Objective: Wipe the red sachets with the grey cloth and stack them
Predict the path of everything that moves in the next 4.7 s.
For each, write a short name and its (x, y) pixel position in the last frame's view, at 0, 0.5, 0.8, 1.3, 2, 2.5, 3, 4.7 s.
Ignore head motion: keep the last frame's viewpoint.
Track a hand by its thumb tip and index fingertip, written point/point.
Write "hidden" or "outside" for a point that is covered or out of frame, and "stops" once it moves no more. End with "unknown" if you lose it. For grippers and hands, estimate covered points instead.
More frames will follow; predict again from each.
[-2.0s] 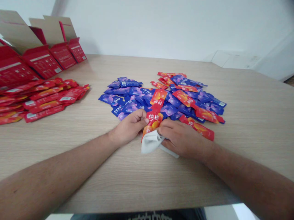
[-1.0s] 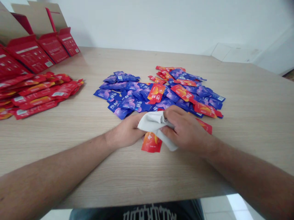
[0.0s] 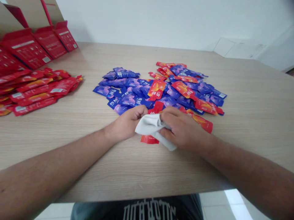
grey cloth: (152, 127) (163, 111) (152, 130) (152, 129) (158, 116) (155, 123) (152, 132) (163, 113)
red sachet: (151, 137) (153, 129) (153, 116) (152, 115) (151, 130) (150, 133) (152, 116) (152, 128)
right hand: (160, 126)/(160, 125) (164, 112)/(167, 111) (159, 128)/(159, 127) (159, 128)/(159, 127) (162, 119)/(164, 117) (160, 124)/(163, 122) (159, 129)/(161, 127) (163, 114)/(165, 111)

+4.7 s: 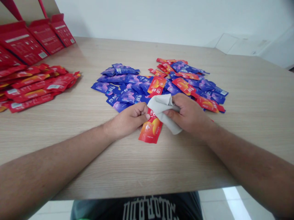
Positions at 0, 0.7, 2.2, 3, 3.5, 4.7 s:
grey cloth: (163, 110) hidden (170, 107) (162, 111) (162, 112) (165, 109)

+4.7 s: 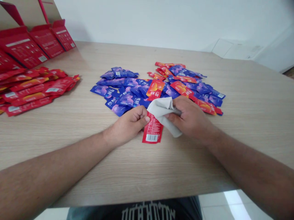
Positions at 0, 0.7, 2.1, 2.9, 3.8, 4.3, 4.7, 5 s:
grey cloth: (163, 112) (153, 132) (163, 113) (160, 119) (161, 118) (161, 117) (160, 118) (154, 142)
red sachet: (153, 126) (155, 115) (153, 127) (152, 130) (152, 130) (152, 129) (152, 130) (153, 121)
right hand: (164, 117)/(166, 115) (162, 130)/(161, 128) (165, 119)/(166, 115) (163, 123)/(165, 120) (163, 123)/(164, 119) (163, 122)/(166, 117) (163, 122)/(165, 117) (160, 135)/(161, 134)

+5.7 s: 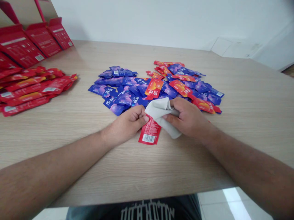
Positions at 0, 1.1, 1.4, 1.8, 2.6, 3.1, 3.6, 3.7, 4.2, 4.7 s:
grey cloth: (161, 113) (156, 124) (162, 113) (158, 120) (153, 141) (153, 140) (153, 133) (160, 115) (162, 112) (163, 112)
red sachet: (150, 128) (148, 135) (150, 128) (149, 132) (151, 121) (151, 120) (153, 117) (150, 130) stops
right hand: (162, 118)/(164, 113) (159, 126)/(162, 121) (162, 116)/(165, 112) (161, 123)/(163, 120) (159, 135)/(162, 132) (158, 137)/(161, 135) (160, 132)/(162, 129) (162, 119)/(165, 116) (162, 117)/(166, 114) (162, 116)/(166, 113)

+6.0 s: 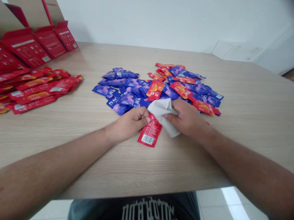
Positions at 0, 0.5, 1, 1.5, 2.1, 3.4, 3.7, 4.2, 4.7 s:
grey cloth: (163, 114) (167, 114) (166, 118) (160, 121) (178, 96) (161, 136) (161, 130) (170, 121) (161, 109)
red sachet: (151, 129) (116, 103) hidden hidden (49, 88) stops
red sachet: (155, 90) (155, 90) (155, 90) (155, 90) (157, 90) (151, 136) (151, 124) stops
left hand: (153, 120)/(147, 123) (114, 97)/(109, 99) (46, 74)/(43, 74) (82, 79)/(80, 77) (146, 100)/(146, 97) (153, 109)/(149, 111) (151, 113)/(147, 114) stops
right hand: (164, 117)/(166, 114) (167, 112)/(170, 111) (165, 115)/(167, 112) (162, 119)/(164, 116) (180, 94)/(177, 86) (158, 135)/(156, 128) (159, 127)/(158, 121) (164, 117)/(164, 112) (162, 111)/(163, 107)

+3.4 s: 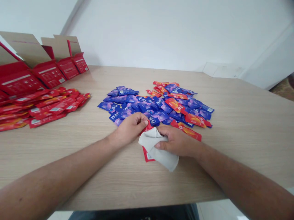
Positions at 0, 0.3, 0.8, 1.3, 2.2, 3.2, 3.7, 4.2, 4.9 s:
grey cloth: (157, 148) (158, 142) (165, 133) (157, 122) (152, 134) (147, 157) (153, 135) (153, 134) (156, 129)
red sachet: (148, 147) (149, 136) (149, 135) (149, 135) (147, 143) (147, 132) (147, 139) stops
left hand: (150, 122)/(147, 124) (149, 126)/(145, 127) (149, 126)/(144, 129) (148, 127)/(145, 128) (150, 132)/(144, 130) (148, 126)/(143, 128) (148, 125)/(142, 128) (148, 125)/(143, 128) (148, 127)/(144, 128)
right hand: (155, 146)/(153, 140) (156, 139)/(156, 133) (159, 130)/(160, 125) (158, 124)/(159, 120) (156, 131)/(159, 129) (155, 148)/(154, 147) (156, 139)/(156, 137) (157, 135)/(159, 133) (157, 131)/(161, 127)

